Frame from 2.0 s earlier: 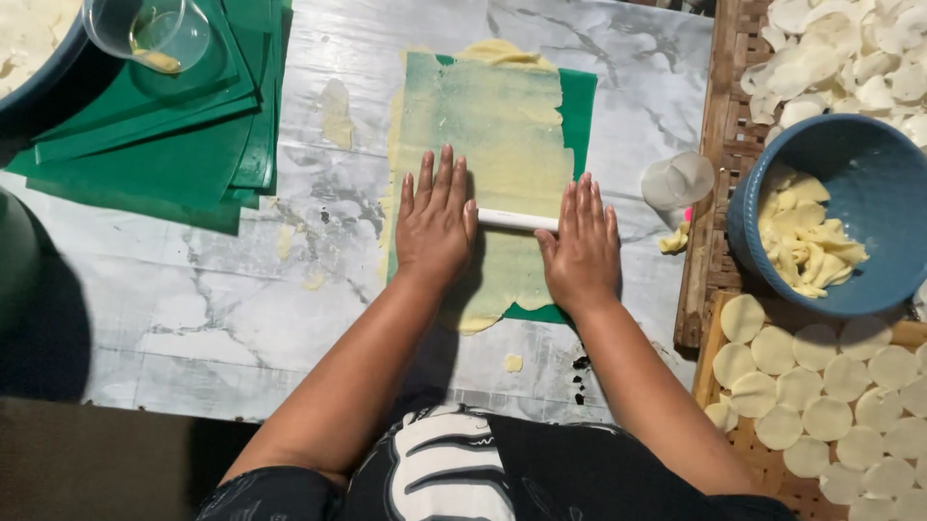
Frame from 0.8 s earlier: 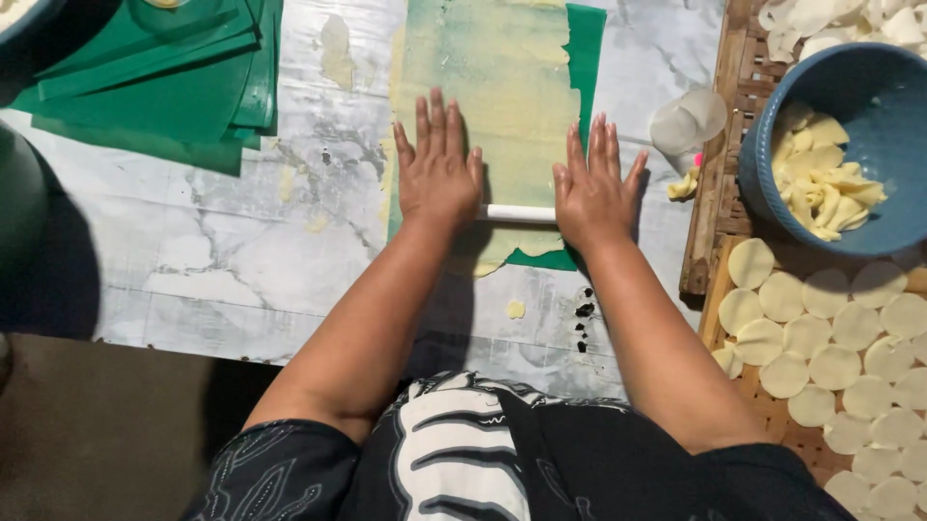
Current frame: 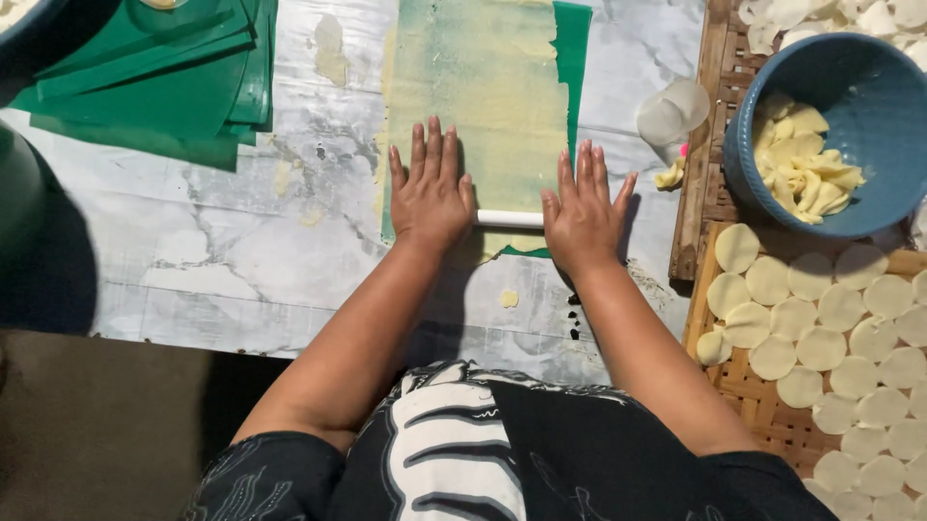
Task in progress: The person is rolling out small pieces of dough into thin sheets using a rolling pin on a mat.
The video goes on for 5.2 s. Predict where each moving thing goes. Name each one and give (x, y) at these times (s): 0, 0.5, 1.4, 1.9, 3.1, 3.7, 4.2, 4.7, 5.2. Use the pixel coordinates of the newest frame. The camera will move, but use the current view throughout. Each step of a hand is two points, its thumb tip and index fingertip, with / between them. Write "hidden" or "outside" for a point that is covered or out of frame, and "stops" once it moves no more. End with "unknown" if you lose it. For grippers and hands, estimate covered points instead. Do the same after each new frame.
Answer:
white rolling pin: (510, 219) (510, 231) (502, 147) (520, 75) (504, 75) (513, 94) (461, 5) (459, 12) (451, 6)
thin yellow dough scrap: outside outside outside outside outside (434, 2) outside stops
left hand: (470, 177)/(451, 130) (467, 200)/(453, 156) (466, 157)/(458, 127) (491, 11)/outside (491, 28)/outside (473, 106)/(462, 75) (421, 21)/outside (396, 10)/outside outside
right hand: (542, 192)/(564, 151) (544, 220)/(566, 179) (548, 187)/(551, 144) (565, 24)/outside outside (451, 6)/(454, 3) (477, 21)/outside (462, 25)/outside outside

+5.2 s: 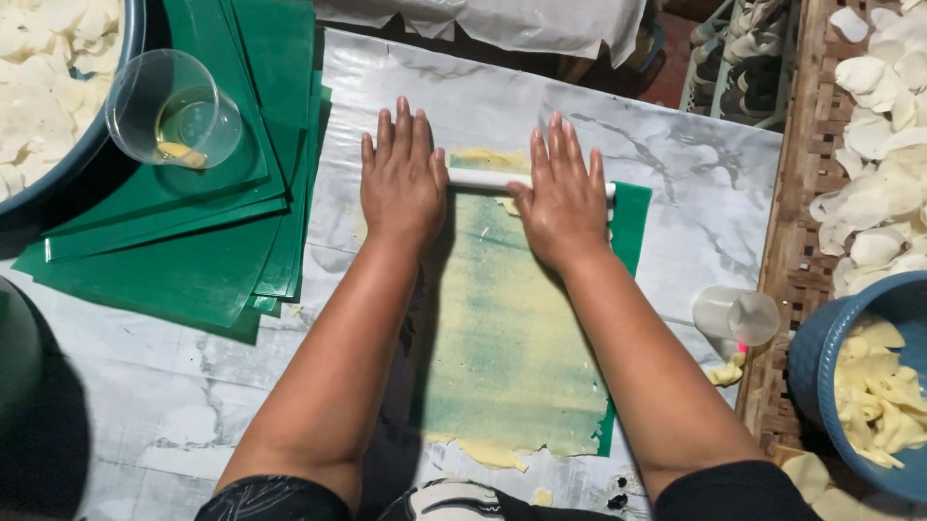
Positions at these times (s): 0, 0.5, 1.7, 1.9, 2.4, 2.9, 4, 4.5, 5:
white rolling pin: (503, 181) (500, 156) (497, 258) (494, 265) (496, 302) (490, 351) (648, 413) stops
yellow dough lump: hidden hidden hidden hidden hidden hidden hidden (886, 304) (639, 403)
left hand: (440, 152)/(420, 111) (436, 99)/(412, 58) (442, 246)/(420, 202) (434, 244)/(415, 207) (459, 289)/(445, 244) (482, 375)/(477, 335) (519, 399)/(498, 338) (522, 397)/(498, 333) (585, 421)/(591, 412)
right hand: (510, 180)/(535, 130) (505, 123)/(531, 81) (532, 282)/(559, 233) (542, 282)/(558, 253) (524, 309)/(543, 259) (545, 396)/(548, 375) outside/(915, 376) (887, 312)/(913, 307) (656, 425)/(654, 395)

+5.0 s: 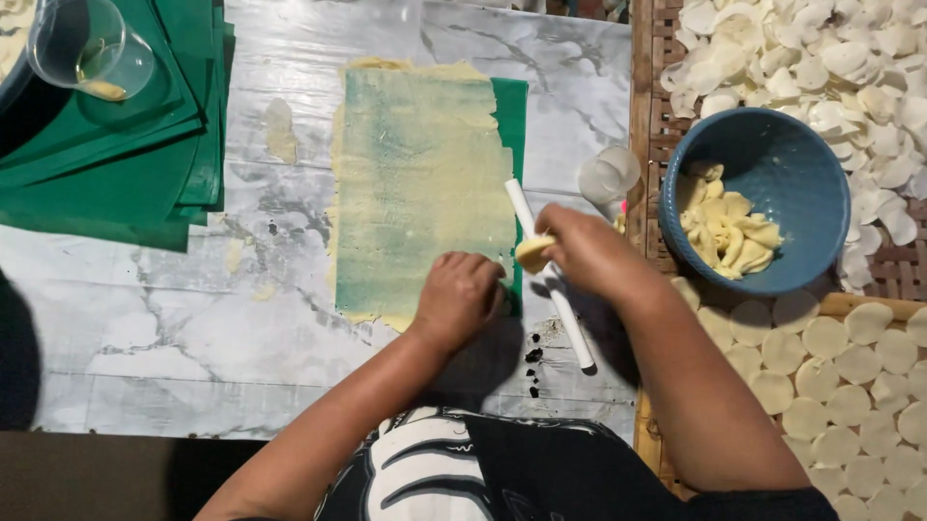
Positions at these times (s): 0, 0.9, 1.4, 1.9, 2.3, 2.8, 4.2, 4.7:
white rolling pin: (550, 274) (551, 260) (521, 279) (519, 304) (509, 300) (509, 239) (503, 256) (505, 271)
yellow dough lump: (533, 253) (509, 250) stops
left hand: (499, 288)/(502, 279) (477, 238)/(468, 191) (465, 232)/(454, 192) (452, 274)/(444, 231) (449, 259)/(442, 210) (470, 194)/(455, 151) (455, 201)/(437, 159) (457, 220)/(437, 169)
right hand: (545, 263)/(541, 240) (561, 294)/(579, 278) (524, 263)/(555, 226) (522, 308)/(551, 266) (530, 322)/(537, 307) (515, 220)/(537, 185) (521, 230)/(544, 196) (536, 241)/(554, 209)

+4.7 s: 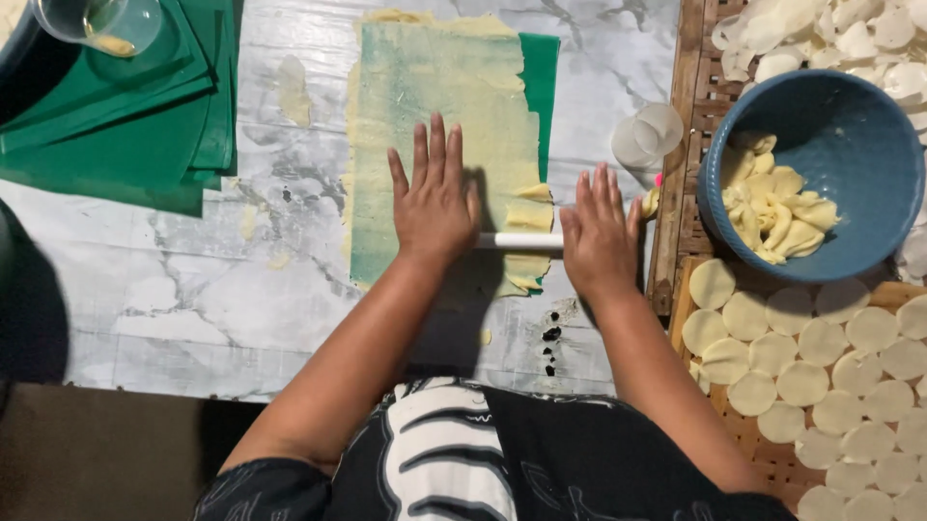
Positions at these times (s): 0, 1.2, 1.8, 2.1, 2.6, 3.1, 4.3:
white rolling pin: (524, 240) (524, 276) (517, 207) (518, 246) (523, 191) (516, 175) (510, 198)
yellow dough lump: (527, 219) (527, 219) (527, 219) (527, 219) (527, 219) (527, 219) (521, 153)
left hand: (476, 184)/(456, 127) (473, 274)/(475, 230) (480, 155)/(458, 110) (476, 235)/(461, 191) (478, 163)/(467, 119) (478, 130)/(460, 88) (481, 203)/(485, 179)
right hand: (560, 209)/(581, 174) (578, 290)/(562, 267) (524, 172)/(555, 129) (530, 259)/(553, 214) (539, 193)/(566, 150) (538, 157)/(565, 116) (544, 166)/(541, 146)

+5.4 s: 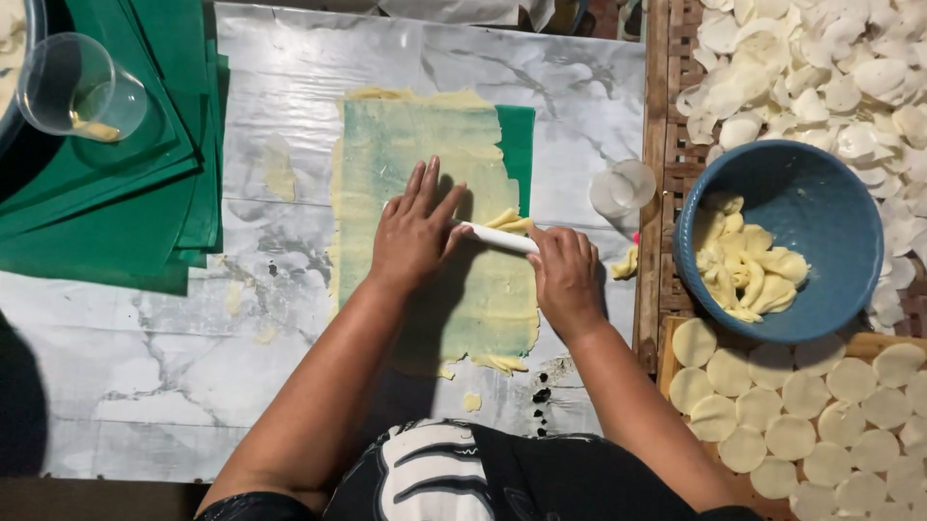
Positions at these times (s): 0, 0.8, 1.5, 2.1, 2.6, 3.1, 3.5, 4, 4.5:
white rolling pin: (503, 239) (496, 221) (493, 255) (478, 266) (482, 216) (477, 288) (480, 233) (477, 258) (474, 266)
left hand: (468, 229)/(463, 186) (455, 180)/(441, 138) (448, 254)/(438, 211) (438, 287)/(435, 240) (448, 170)/(430, 128) (443, 322)/(434, 277) (450, 205)/(436, 165) (445, 262)/(433, 215) (442, 203)/(420, 160)
right hand: (527, 258)/(530, 229) (520, 209)/(543, 176) (511, 282)/(540, 237) (501, 302)/(535, 259) (498, 186)/(540, 145) (500, 331)/(530, 286) (501, 205)/(535, 167) (495, 269)/(532, 227) (505, 224)/(533, 179)

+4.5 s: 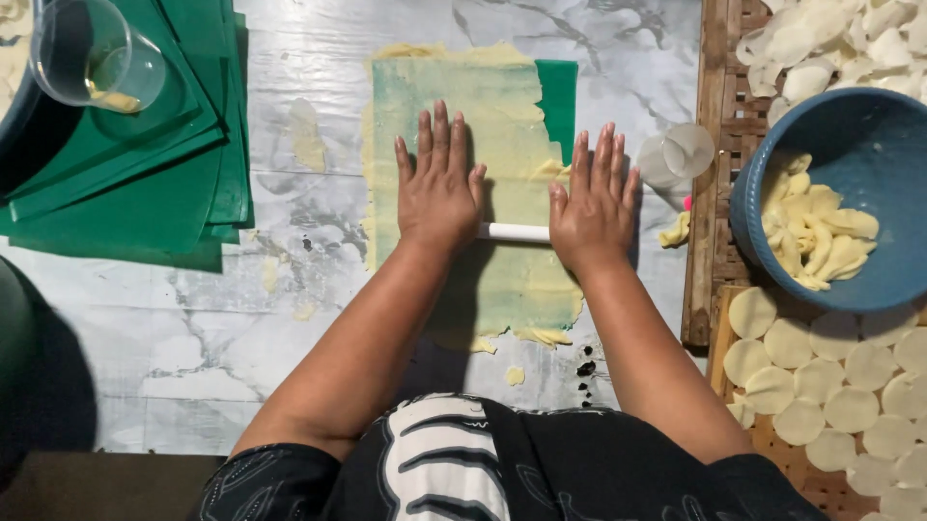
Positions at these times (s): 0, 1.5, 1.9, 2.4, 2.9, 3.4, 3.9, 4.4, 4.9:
white rolling pin: (519, 232) (520, 292) (518, 196) (520, 173) (515, 144) (511, 167) (515, 153) (513, 175) (520, 155)
left hand: (485, 163)/(459, 116) (458, 291)/(467, 278) (488, 147)/(462, 104) (475, 105)/(460, 51) (493, 95)/(479, 48) (490, 142)/(475, 99) (510, 139)/(495, 105) (496, 186)/(497, 162) (504, 161)/(503, 141)
right hand: (551, 185)/(583, 135) (581, 305)/(572, 286) (540, 168)/(578, 118) (574, 122)/(595, 77) (540, 107)/(561, 59) (536, 161)/(583, 109) (587, 129)/(604, 119) (574, 148)/(578, 146) (589, 120)/(599, 101)

